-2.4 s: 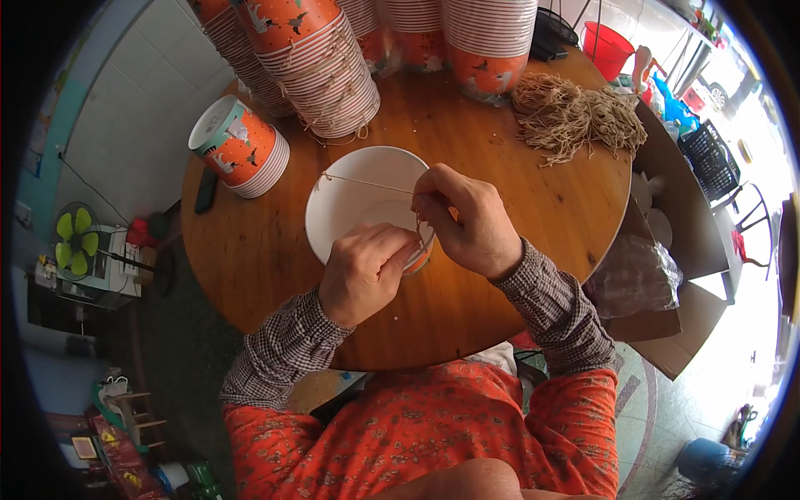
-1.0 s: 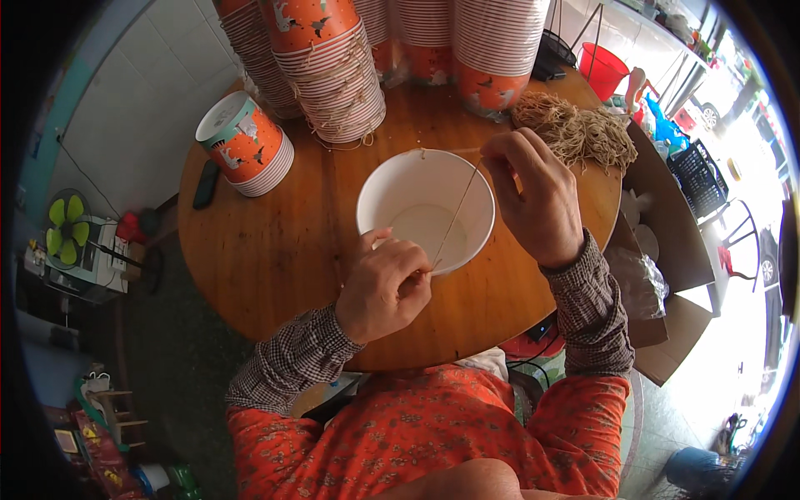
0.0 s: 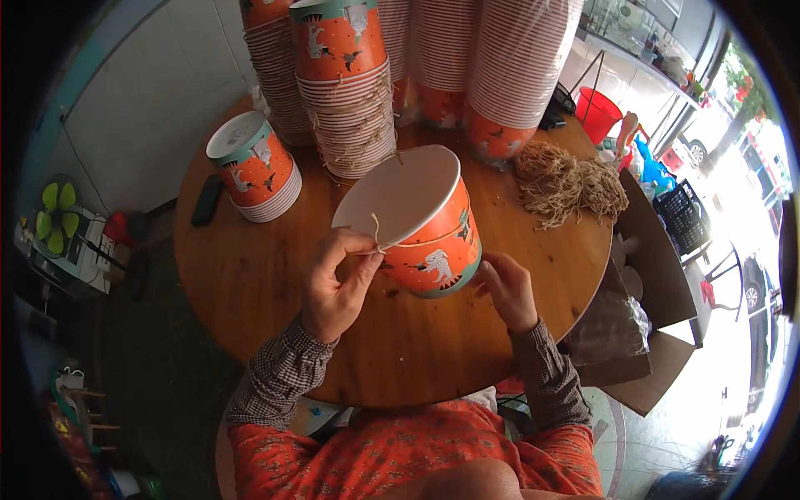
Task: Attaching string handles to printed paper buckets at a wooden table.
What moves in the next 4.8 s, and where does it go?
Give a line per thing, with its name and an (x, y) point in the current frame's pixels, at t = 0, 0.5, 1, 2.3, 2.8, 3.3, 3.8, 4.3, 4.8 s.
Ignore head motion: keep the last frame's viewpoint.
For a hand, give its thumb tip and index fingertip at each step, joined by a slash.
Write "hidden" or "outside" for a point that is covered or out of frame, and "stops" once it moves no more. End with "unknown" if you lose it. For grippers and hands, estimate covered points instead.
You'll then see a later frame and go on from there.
orange printed paper bucket: (412, 222) (465, 68) (338, 12) (336, 49) stops
orange printed paper bucket: (251, 160) (251, 160) (251, 160) (243, 163) (241, 164) (243, 160) (204, 95) (368, 221) (372, 208)
left hand: (378, 254)/(372, 248) (370, 227)/(366, 189) (364, 263)/(364, 248) (293, 230)/(272, 205) (286, 223)/(271, 201) (287, 225)/(277, 203) (277, 232)/(267, 214) (282, 229)/(299, 211) (324, 249)/(310, 217)
right hand: (480, 266)/(477, 253) (499, 136)/(504, 125) outside (241, 158)/(239, 148) (241, 145)/(242, 140) (238, 131)/(243, 128) (230, 21)/(233, 29) (422, 240)/(419, 245) (552, 206)/(556, 207)

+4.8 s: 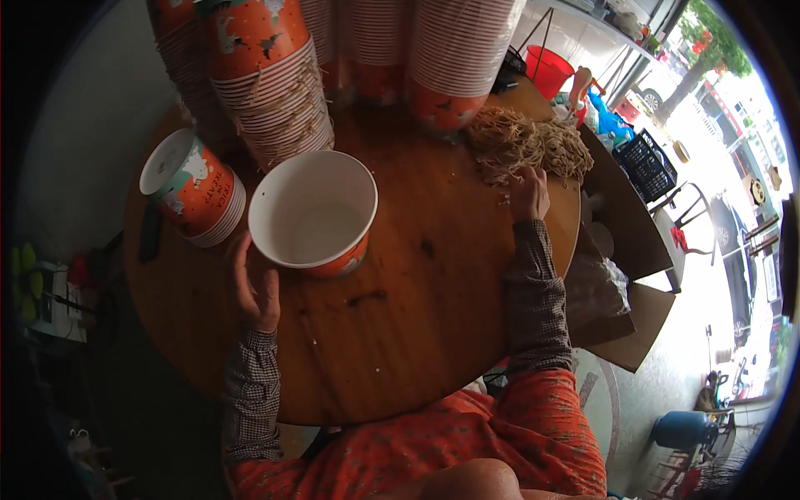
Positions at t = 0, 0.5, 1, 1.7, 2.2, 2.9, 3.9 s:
tan twine string: hidden (478, 189) (436, 234) (426, 250) (425, 248) (426, 252) (431, 253)
left hand: (271, 269)/(250, 236) (351, 312)/(346, 284) (367, 294)/(391, 297) (364, 297)/(369, 299) (351, 291)/(365, 309) (355, 294)/(354, 305) (360, 290)/(352, 288)
right hand: (513, 176)/(518, 175) (437, 210)/(438, 208) (393, 274)/(390, 268) (376, 296)/(371, 288) (375, 294)/(374, 291) (372, 297)/(373, 295) (374, 292)/(373, 288)

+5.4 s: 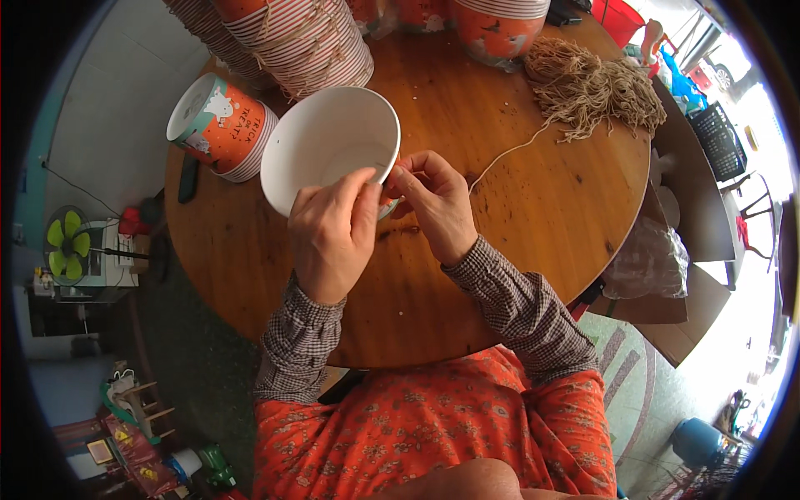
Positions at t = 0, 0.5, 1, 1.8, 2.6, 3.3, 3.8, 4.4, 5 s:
orange printed paper bucket: (332, 152) (317, 178) (318, 179) (318, 180) (334, 179) (334, 178) (342, 176) stops
tan twine string: (475, 184) (470, 191) (480, 172) (473, 176) (458, 174) (417, 170) (431, 172) (450, 178) (429, 192)
left hand: (374, 185)/(371, 172) (369, 177)/(368, 176) (373, 167)/(381, 155) (357, 151)/(362, 140) (399, 180)/(402, 177) (385, 159)/(387, 161) (390, 172)/(391, 171) (417, 176)/(418, 177) (403, 165)/(406, 168)
right hand: (396, 167)/(396, 170) (386, 178)/(389, 183) (383, 184)/(384, 171) (396, 192)/(396, 191) (412, 175)/(410, 160) (415, 176)/(414, 165) (440, 158)/(442, 150) (431, 176)/(428, 162) (416, 177)/(418, 168)

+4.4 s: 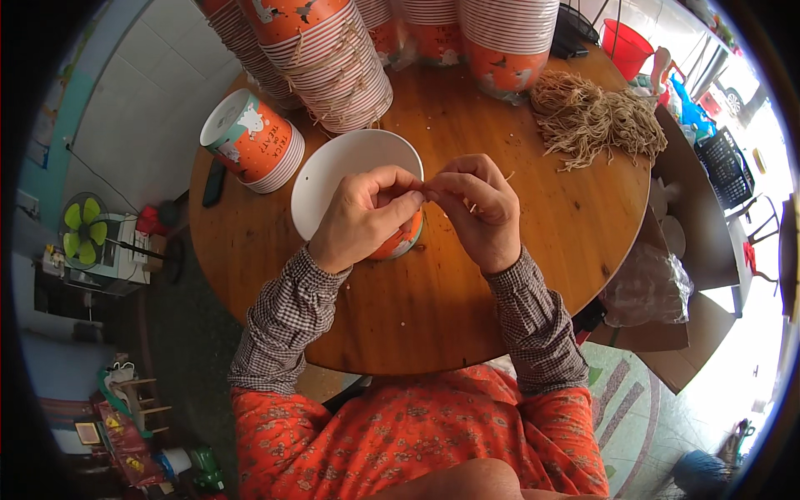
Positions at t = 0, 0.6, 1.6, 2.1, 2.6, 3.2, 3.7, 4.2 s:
tan twine string: (450, 199) (432, 211) (426, 199) (418, 196) (434, 216) (436, 204) (429, 187) (415, 180)
left hand: (421, 196)/(423, 197) (410, 186)/(413, 189) (406, 195)/(407, 188) (398, 186)/(408, 191) (399, 184)/(410, 188) (411, 197)/(410, 201) (423, 196)/(425, 188) (405, 186)/(405, 178)
right hand: (434, 197)/(432, 184) (422, 198)/(424, 190) (422, 201)/(427, 196) (416, 203)/(420, 193) (436, 183)/(433, 186) (448, 174)/(445, 179) (434, 182)/(436, 181) (423, 168)/(421, 158)

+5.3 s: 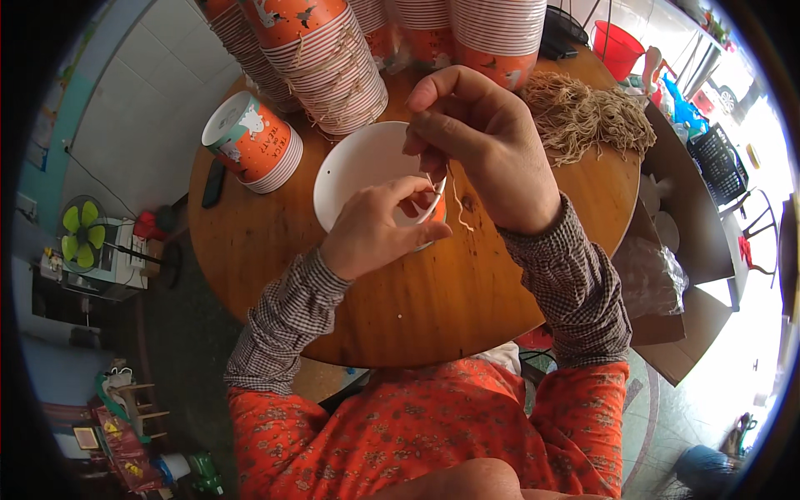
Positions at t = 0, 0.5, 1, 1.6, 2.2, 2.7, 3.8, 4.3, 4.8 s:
orange printed paper bucket: (379, 185) (384, 192) (386, 189) (394, 178) (383, 175) stops
tan twine string: (451, 181) (455, 189) (445, 217) (457, 139) (420, 181) (430, 174) (435, 193) stops
left hand: (436, 216)/(431, 194) (424, 239)/(425, 220) (443, 228)/(430, 218) (328, 203)/(341, 195) (437, 224)/(470, 228) (456, 265)/(446, 263) (429, 271)/(426, 265) (429, 264)/(419, 272) (430, 258)/(421, 261)
right hand: (422, 119)/(416, 110) (478, 175)/(471, 164) (454, 194)/(444, 182) (612, 95)/(584, 71) (466, 140)/(456, 126) (512, 219)/(504, 209) (454, 270)/(449, 276) (450, 275)/(448, 273) (447, 273)/(447, 265)

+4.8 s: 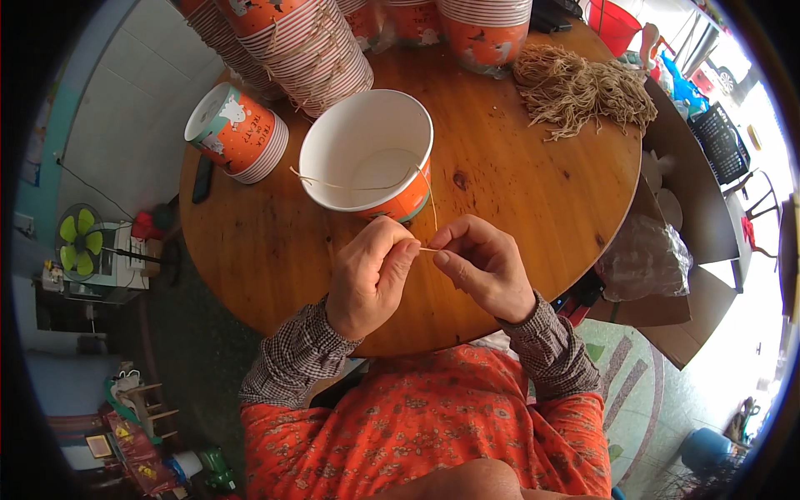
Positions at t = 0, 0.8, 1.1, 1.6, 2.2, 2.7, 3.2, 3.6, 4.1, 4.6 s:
orange printed paper bucket: (368, 155) (356, 149) (358, 146) (383, 150) (358, 154) (355, 158) (342, 171) (345, 178) stops
tan twine string: (420, 170) (423, 144) (423, 133) (426, 118) (381, 98) (393, 108) (391, 126) stops
left hand: (416, 242)/(408, 246) (413, 204)/(406, 170) (367, 189)/(368, 172) (368, 203)/(367, 179) (360, 195)/(363, 176) (365, 204)/(371, 182) (378, 184)/(384, 164) (388, 188)/(394, 178) (397, 190)/(398, 184) (382, 173)/(387, 164)
right hand: (436, 257)/(437, 248) (531, 129)/(528, 130) (537, 78)/(532, 82) (475, 122)/(470, 121) (414, 174)/(414, 171) (408, 181)/(415, 179) (406, 192)/(413, 185) (408, 194)/(413, 186) (409, 196)/(416, 188) (418, 178)/(419, 165)

